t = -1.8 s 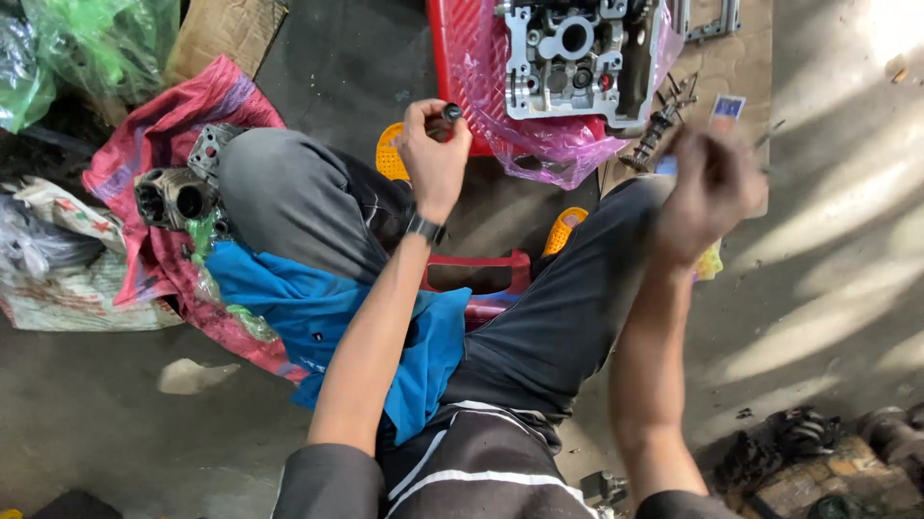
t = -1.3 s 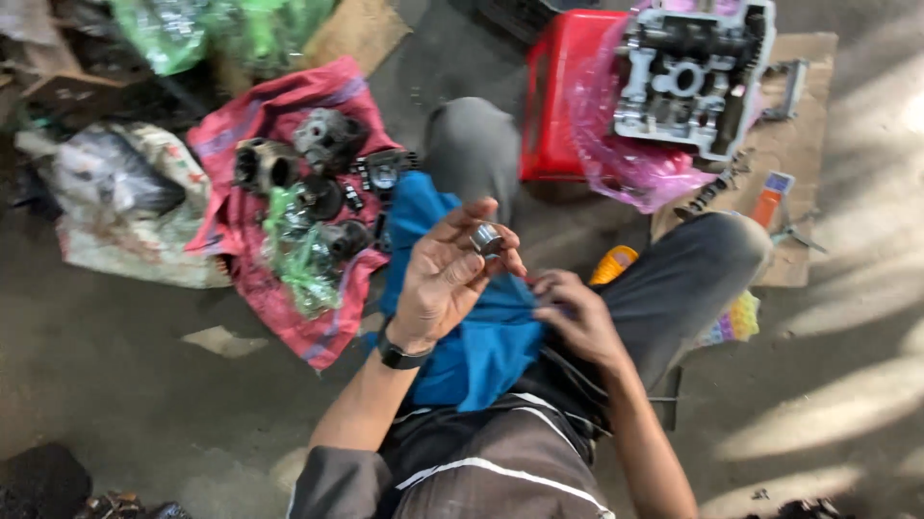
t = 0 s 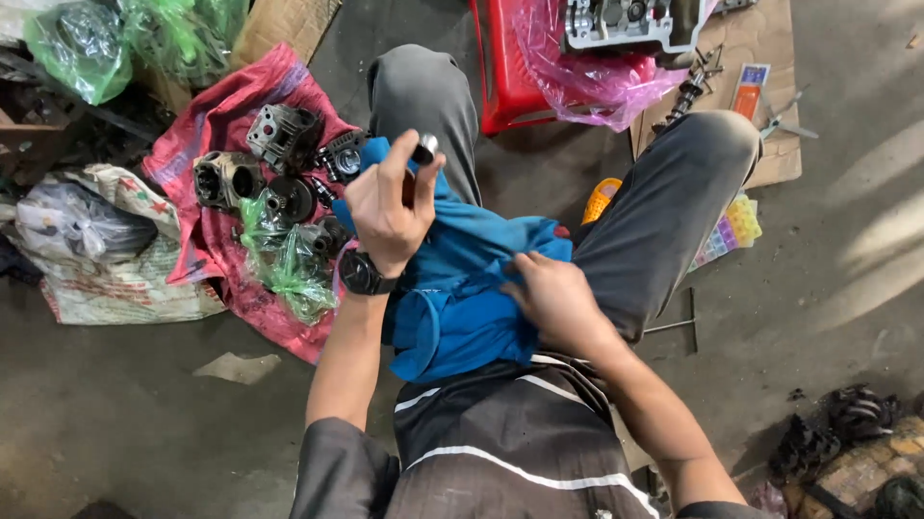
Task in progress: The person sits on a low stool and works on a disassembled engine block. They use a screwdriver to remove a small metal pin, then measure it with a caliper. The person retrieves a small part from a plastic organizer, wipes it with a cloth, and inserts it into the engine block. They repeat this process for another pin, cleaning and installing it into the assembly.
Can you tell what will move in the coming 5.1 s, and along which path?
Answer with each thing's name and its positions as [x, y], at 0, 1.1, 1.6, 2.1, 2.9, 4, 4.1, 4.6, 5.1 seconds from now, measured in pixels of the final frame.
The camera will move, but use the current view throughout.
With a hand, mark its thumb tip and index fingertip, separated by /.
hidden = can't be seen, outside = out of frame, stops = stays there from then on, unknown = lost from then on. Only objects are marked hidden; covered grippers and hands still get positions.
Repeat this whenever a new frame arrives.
small metal tappet cup: [424, 148] [538, 214] hidden hidden hidden hidden hidden hidden [535, 180]
blue cloth: [462, 288] [499, 280] [489, 265] [503, 250] [501, 247] [508, 248] [505, 246] [469, 249] [492, 262]
left hand: [444, 158]/[415, 126] [549, 229]/[542, 195] [526, 197]/[529, 182] [513, 170]/[527, 201] [536, 173]/[543, 168] [510, 138]/[507, 106] [592, 196]/[595, 170] [560, 196]/[576, 175] [530, 182]/[540, 169]
right hand: [505, 286]/[519, 272] [563, 300]/[556, 302] [541, 191]/[541, 211] [562, 188]/[576, 215] [561, 174]/[568, 202] [586, 184]/[587, 192] [589, 188]/[593, 193] [572, 200]/[568, 218] [579, 241]/[584, 246]

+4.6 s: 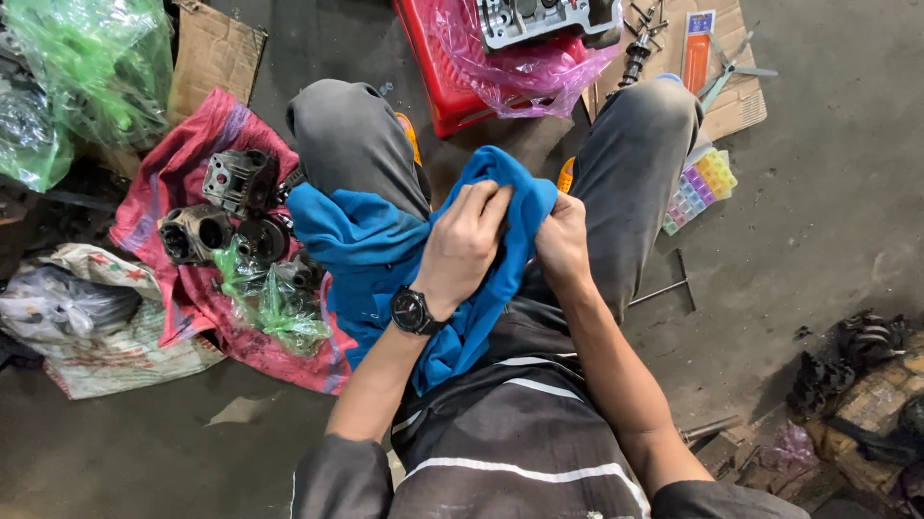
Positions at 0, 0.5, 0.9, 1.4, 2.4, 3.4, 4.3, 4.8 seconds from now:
small metal tappet cup: hidden [471, 197] [486, 208] [555, 183] outside outside hidden hidden
blue cloth: [433, 267] [459, 273] [461, 264] [404, 282] stops
multicolored plastic organizer with clear lid: [697, 189] [697, 189] [697, 189] [697, 189] [697, 189] [697, 189] [697, 189] [727, 193]
left hand: [503, 208]/[514, 184] [467, 202]/[476, 184] [490, 214]/[489, 201] [562, 187]/[559, 155] [496, 194]/[495, 163] [497, 200]/[493, 170] [516, 186]/[507, 149] [517, 183]/[511, 158]
right hand: [525, 200]/[524, 220] [537, 243]/[542, 248] [528, 207]/[538, 208] [550, 198]/[565, 164] outside outside [550, 131]/[561, 129] [726, 209]/[727, 206]

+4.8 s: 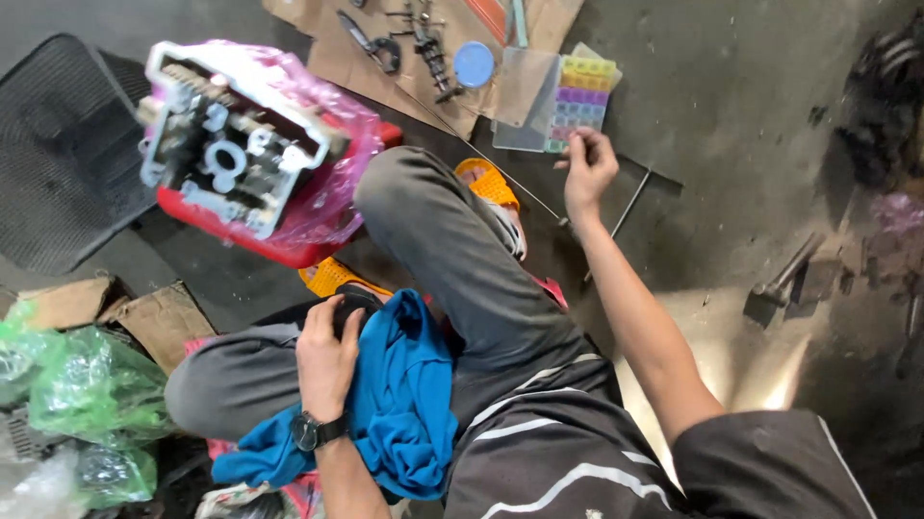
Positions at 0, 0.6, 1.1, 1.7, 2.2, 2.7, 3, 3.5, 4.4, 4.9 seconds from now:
small metal tappet cup: [249, 180] [249, 180] [249, 180] [249, 180] [249, 180] [249, 180] [249, 180] [246, 186] [346, 320] [360, 315]
long screwdriver: [517, 185] [522, 191] [580, 232] [338, 323] [371, 312] [371, 295] [338, 293] [320, 311] [478, 342] [507, 219]
left hand: [361, 311]/[342, 295] [370, 287]/[359, 273] [362, 259]/[335, 235] [249, 258]/[275, 248] [254, 215]/[277, 208] [240, 221]/[262, 210] [234, 221]/[251, 208] [227, 227]/[247, 216] [314, 359]/[311, 336] [357, 332]/[320, 320]
right hand: [577, 138]/[576, 135] [544, 209]/[545, 194] [602, 291]/[596, 284] [353, 307]/[328, 301] [324, 266]/[291, 256] [295, 267]/[272, 249] [243, 279]/[250, 259] [254, 273]/[231, 259] [487, 355]/[466, 349] [527, 192]/[514, 175]

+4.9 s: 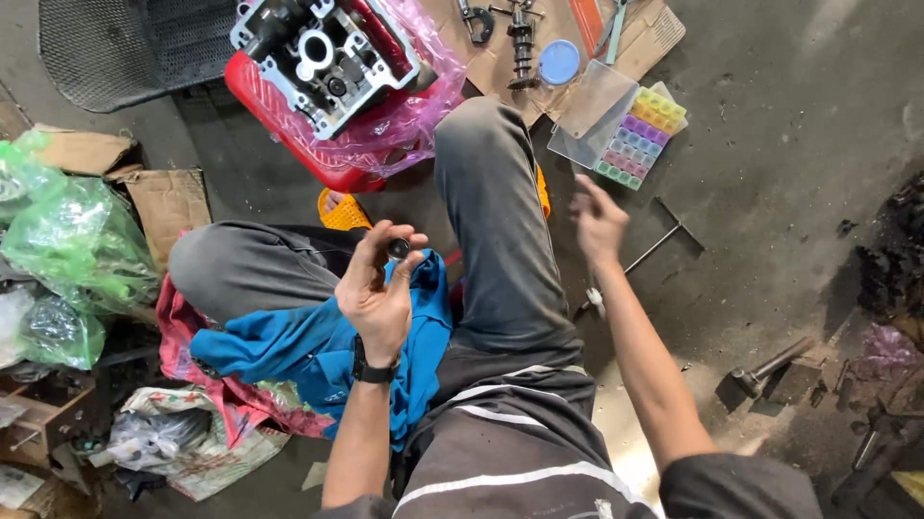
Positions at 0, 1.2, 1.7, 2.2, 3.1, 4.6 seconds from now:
small metal tappet cup: [400, 248] [446, 269] [409, 295] [418, 295] [326, 154] [325, 156]
tiny metal shim: hidden hidden hidden [403, 302] [427, 303] hidden
left hand: [416, 249]/[392, 222] [445, 274]/[436, 251] [394, 301]/[398, 286] [398, 307]/[402, 297] [320, 159]/[307, 152] [347, 328]/[349, 321]
right hand: [584, 198]/[580, 177] [453, 268]/[441, 261] [400, 309]/[396, 304] [404, 319]/[407, 310] [423, 306]/[434, 303] [371, 339]/[354, 322]

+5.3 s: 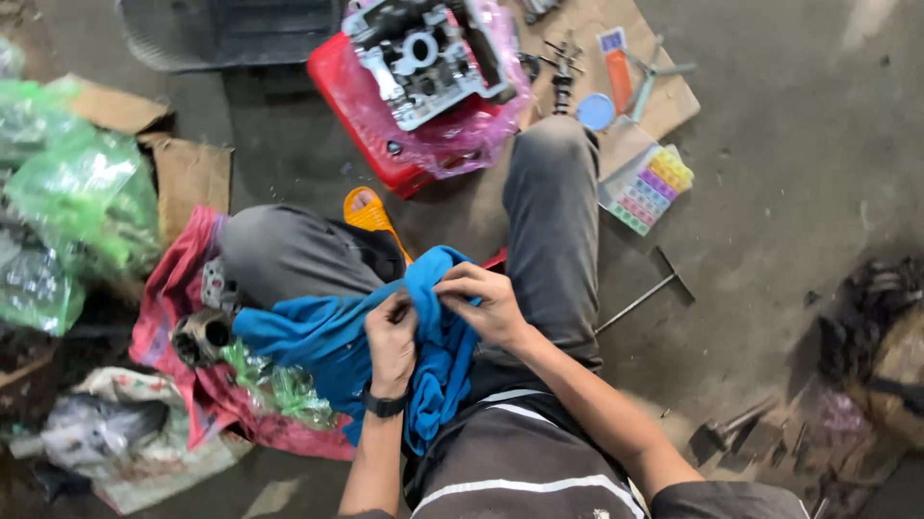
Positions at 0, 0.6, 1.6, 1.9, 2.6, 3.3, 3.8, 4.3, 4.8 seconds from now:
blue cloth: [390, 346] [385, 343] [366, 353] stops
metal micrometer: [528, 65] [528, 65] [528, 65] [532, 41] [542, 30] [664, 137] [476, 264] [443, 285] [444, 281]
tiny metal shim: hidden hidden [511, 233] [460, 237] [446, 227] [469, 298] [448, 311] [455, 323] [457, 318]
left hand: [412, 294]/[424, 318] [418, 291]/[431, 310] [503, 234]/[505, 232] [440, 233]/[441, 231] [439, 229]/[442, 219] [469, 305]/[460, 297] [448, 319]/[437, 293] [455, 325]/[444, 295] [457, 318]/[444, 308]
right hand: [439, 294]/[433, 291] [433, 300]/[425, 296] [579, 193]/[574, 189] [558, 47]/[556, 38] [548, 33]/[554, 29] [670, 132]/[634, 111] [479, 279]/[434, 228] [455, 297]/[405, 257] [449, 291]/[410, 254]

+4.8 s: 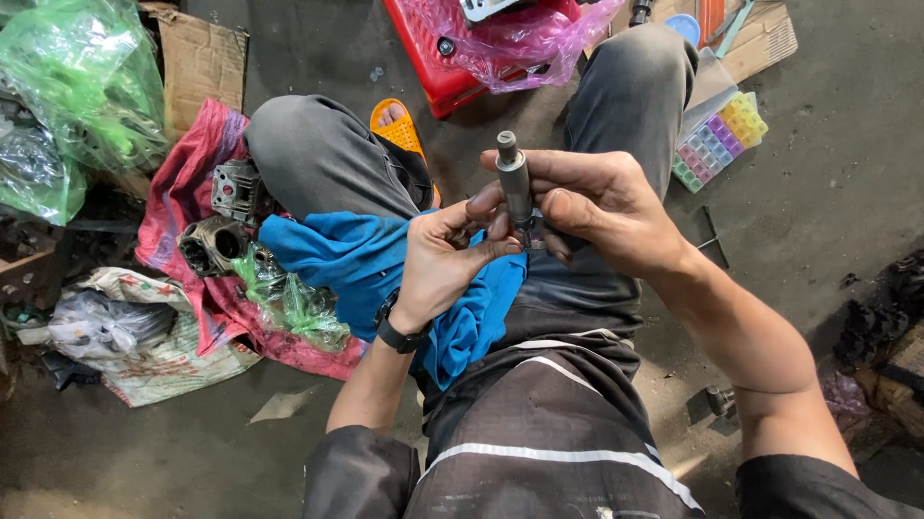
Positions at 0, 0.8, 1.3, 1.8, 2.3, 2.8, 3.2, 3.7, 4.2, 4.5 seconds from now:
metal micrometer: [517, 199] [537, 177] [540, 175] [542, 170] [546, 183] [840, 16] outside outside outside outside
tiny metal shim: [523, 247] [529, 243] [535, 235] [538, 232] [545, 215] [551, 202] [509, 166] [552, 86] [779, 131] hidden
left hand: [522, 246]/[509, 233] [533, 239]/[526, 219] [538, 234]/[539, 235] [542, 233]/[544, 229] [546, 231]/[553, 234] [545, 186]/[553, 200] [504, 160]/[506, 162] [548, 84]/[550, 78] [783, 129]/[778, 136] [790, 155]/[793, 160]
right hand: [554, 204]/[488, 157] [544, 136]/[515, 168] [547, 131]/[518, 157] [586, 102]/[532, 121] [542, 154]/[529, 166] outside/[811, 29] outside outside [775, 146]/[782, 131] [751, 146]/[746, 158]

